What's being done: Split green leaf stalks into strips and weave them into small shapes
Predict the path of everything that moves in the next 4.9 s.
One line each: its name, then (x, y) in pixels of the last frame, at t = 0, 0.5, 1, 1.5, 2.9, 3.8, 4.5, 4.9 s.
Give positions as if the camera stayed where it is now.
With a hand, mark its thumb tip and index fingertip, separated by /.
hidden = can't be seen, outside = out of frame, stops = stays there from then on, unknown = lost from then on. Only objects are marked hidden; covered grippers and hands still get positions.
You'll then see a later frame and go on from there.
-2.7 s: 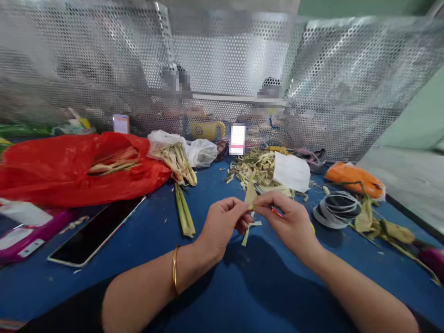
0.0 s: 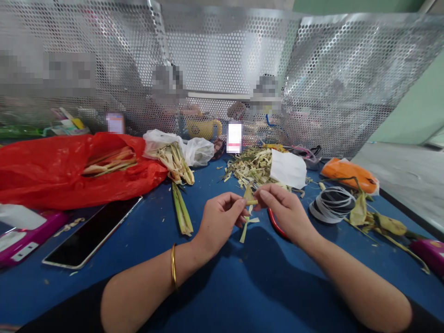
short pale green leaf strip: (250, 197) (257, 206) (258, 204) (257, 204) (227, 177) (225, 172) (232, 188) (236, 183)
scissors with red and yellow handles: (276, 219) (276, 219) (276, 219) (276, 219) (276, 197) (273, 212) (264, 217) (264, 218)
left hand: (250, 200)/(249, 208) (254, 201)/(250, 214) (253, 203)/(248, 206) (253, 203)/(249, 206) (225, 178)/(223, 181) (223, 175)/(222, 178) (233, 184)/(230, 187) (233, 185)/(230, 188)
right hand: (259, 192)/(258, 200) (249, 214)/(255, 217) (248, 205)/(255, 211) (248, 205)/(253, 212) (269, 218)/(266, 188) (262, 225)/(262, 205) (254, 225)/(251, 208) (254, 225)/(249, 210)

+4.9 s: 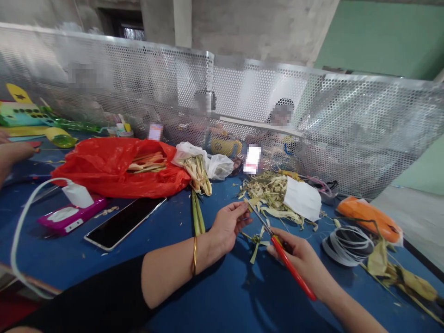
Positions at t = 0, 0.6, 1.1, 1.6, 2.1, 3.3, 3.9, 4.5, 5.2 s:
short pale green leaf strip: (253, 203) (249, 205) (251, 204) hidden hidden (255, 206) (269, 226) (273, 232) (259, 215)
scissors with red and yellow handles: (276, 241) (286, 237) (285, 237) (285, 237) (283, 240) (280, 233) (293, 237) stops
left hand: (250, 204)/(247, 206) (251, 204)/(249, 206) (254, 207)/(252, 206) (255, 209)/(252, 209) (255, 210)/(251, 210) (256, 208)/(255, 209) (277, 226)/(270, 225) (280, 232)/(278, 230) (267, 222)/(261, 227)
right hand: (265, 247)/(261, 231) (275, 241)/(272, 226) (277, 248)/(273, 227) (278, 248)/(273, 227) (276, 248)/(271, 229) (282, 239)/(283, 230) (269, 244)/(265, 238) (274, 240)/(272, 245) (312, 238)/(306, 242)

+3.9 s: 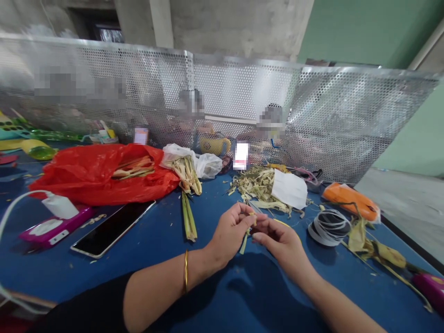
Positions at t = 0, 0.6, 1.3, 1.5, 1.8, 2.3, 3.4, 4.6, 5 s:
short pale green leaf strip: (253, 216) (257, 222) (243, 208) (241, 206) (239, 206) hidden (265, 237) (242, 211) (241, 213)
scissors with red and yellow handles: (279, 223) (279, 223) (279, 223) (279, 223) (279, 223) (279, 223) (279, 223) (271, 229) (293, 249)
spool of white wire: (330, 227) (330, 227) (330, 227) (330, 227) (330, 227) (330, 227) (318, 223) (346, 232) (346, 232)
left hand: (259, 216)/(253, 216) (262, 221)/(262, 219) (251, 213)/(247, 219) (250, 211)/(246, 219) (248, 212)/(245, 217) (271, 245)/(270, 254) (271, 233)/(265, 237) (242, 212)/(242, 213) (241, 211)/(241, 213)
right hand: (253, 233)/(251, 228) (257, 228)/(257, 234) (297, 224)/(293, 228) (293, 222)/(288, 224) (299, 215)/(292, 212) (299, 264)/(287, 266) (314, 217)/(322, 214) (281, 244)/(278, 236) (307, 270)/(296, 238)

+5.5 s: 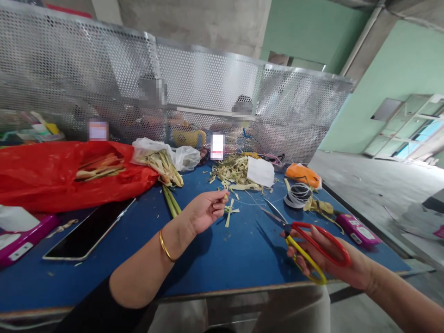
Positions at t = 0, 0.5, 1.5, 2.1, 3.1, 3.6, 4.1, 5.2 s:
short pale green leaf strip: (226, 194) (231, 201) (231, 199) hidden (235, 200) (236, 200) (240, 196) hidden
cross-shaped woven leaf figure: (230, 211) (230, 211) (230, 211) (230, 211) (230, 211) (230, 211) (230, 211) (238, 197)
scissors with red and yellow handles: (290, 230) (273, 214) (278, 215) stops
length of thin white wire: (255, 201) (250, 200) (241, 200) hidden (250, 229) stops
left hand: (226, 194)/(226, 195) (231, 199)/(232, 202) (237, 197)/(232, 203) (231, 192)/(229, 197) (240, 199)/(237, 202) (237, 197)/(236, 201) (237, 204)/(229, 204) (227, 188)/(236, 198)
right hand: (307, 229)/(289, 238) (266, 215)/(267, 221) (246, 198)/(249, 206) (255, 195)/(257, 201) (232, 204)/(233, 208) (235, 202)/(237, 205) (241, 194)/(243, 199) (242, 193)/(243, 195)

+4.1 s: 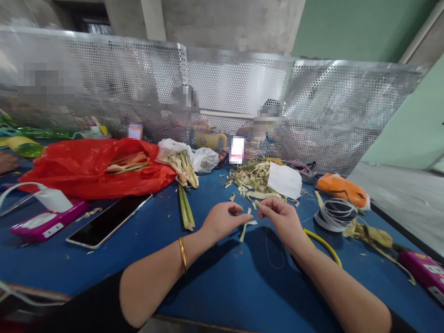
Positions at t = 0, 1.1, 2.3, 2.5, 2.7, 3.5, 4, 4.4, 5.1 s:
cross-shaped woven leaf figure: (246, 224) (254, 206) (251, 211) (252, 211) (253, 214) (248, 209) (255, 217) stops
left hand: (253, 215)/(244, 214) (242, 195)/(252, 208) (252, 209)/(257, 206) (253, 211)/(259, 207) (250, 213)/(259, 208) (250, 208)/(253, 206) (253, 221)/(261, 221) (255, 219)/(257, 216) (258, 218)/(252, 214)
right hand: (258, 204)/(261, 210) (260, 203)/(261, 205) (255, 211)/(256, 216) (253, 212)/(256, 215) (252, 214)/(258, 216) (258, 217)/(248, 213) (254, 215)/(258, 219) (258, 210)/(260, 214) (258, 211)/(259, 204)

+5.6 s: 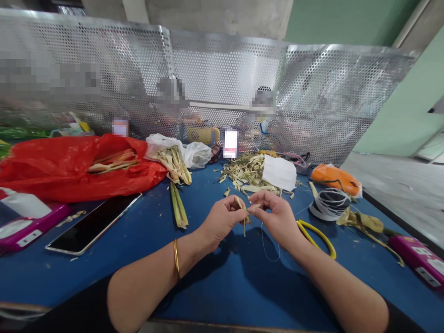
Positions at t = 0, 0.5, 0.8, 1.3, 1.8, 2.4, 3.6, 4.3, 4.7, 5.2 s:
cross-shaped woven leaf figure: (244, 213) (245, 215) (241, 217) (244, 213) (242, 214) (242, 216) (245, 215) (236, 209) stops
length of thin white wire: (264, 245) (263, 245) (263, 246) (265, 247) (264, 247) (263, 245) (264, 246) (263, 245) (262, 243) (250, 234)
left hand: (252, 212)/(247, 211) (252, 214)/(249, 219) (247, 215)/(246, 219) (247, 208)/(250, 216) (248, 213)/(244, 220) (246, 212)/(246, 218) (249, 216)/(242, 226) (243, 206)/(239, 213) (242, 208)/(245, 213) (245, 208)/(245, 212)
right hand: (249, 208)/(250, 203) (252, 207)/(251, 202) (250, 210)/(243, 213) (253, 207)/(249, 213) (251, 210)/(248, 215) (252, 208)/(249, 214) (250, 212)/(254, 219) (260, 230)/(268, 229) (262, 230)/(261, 234) (252, 241)/(255, 234)

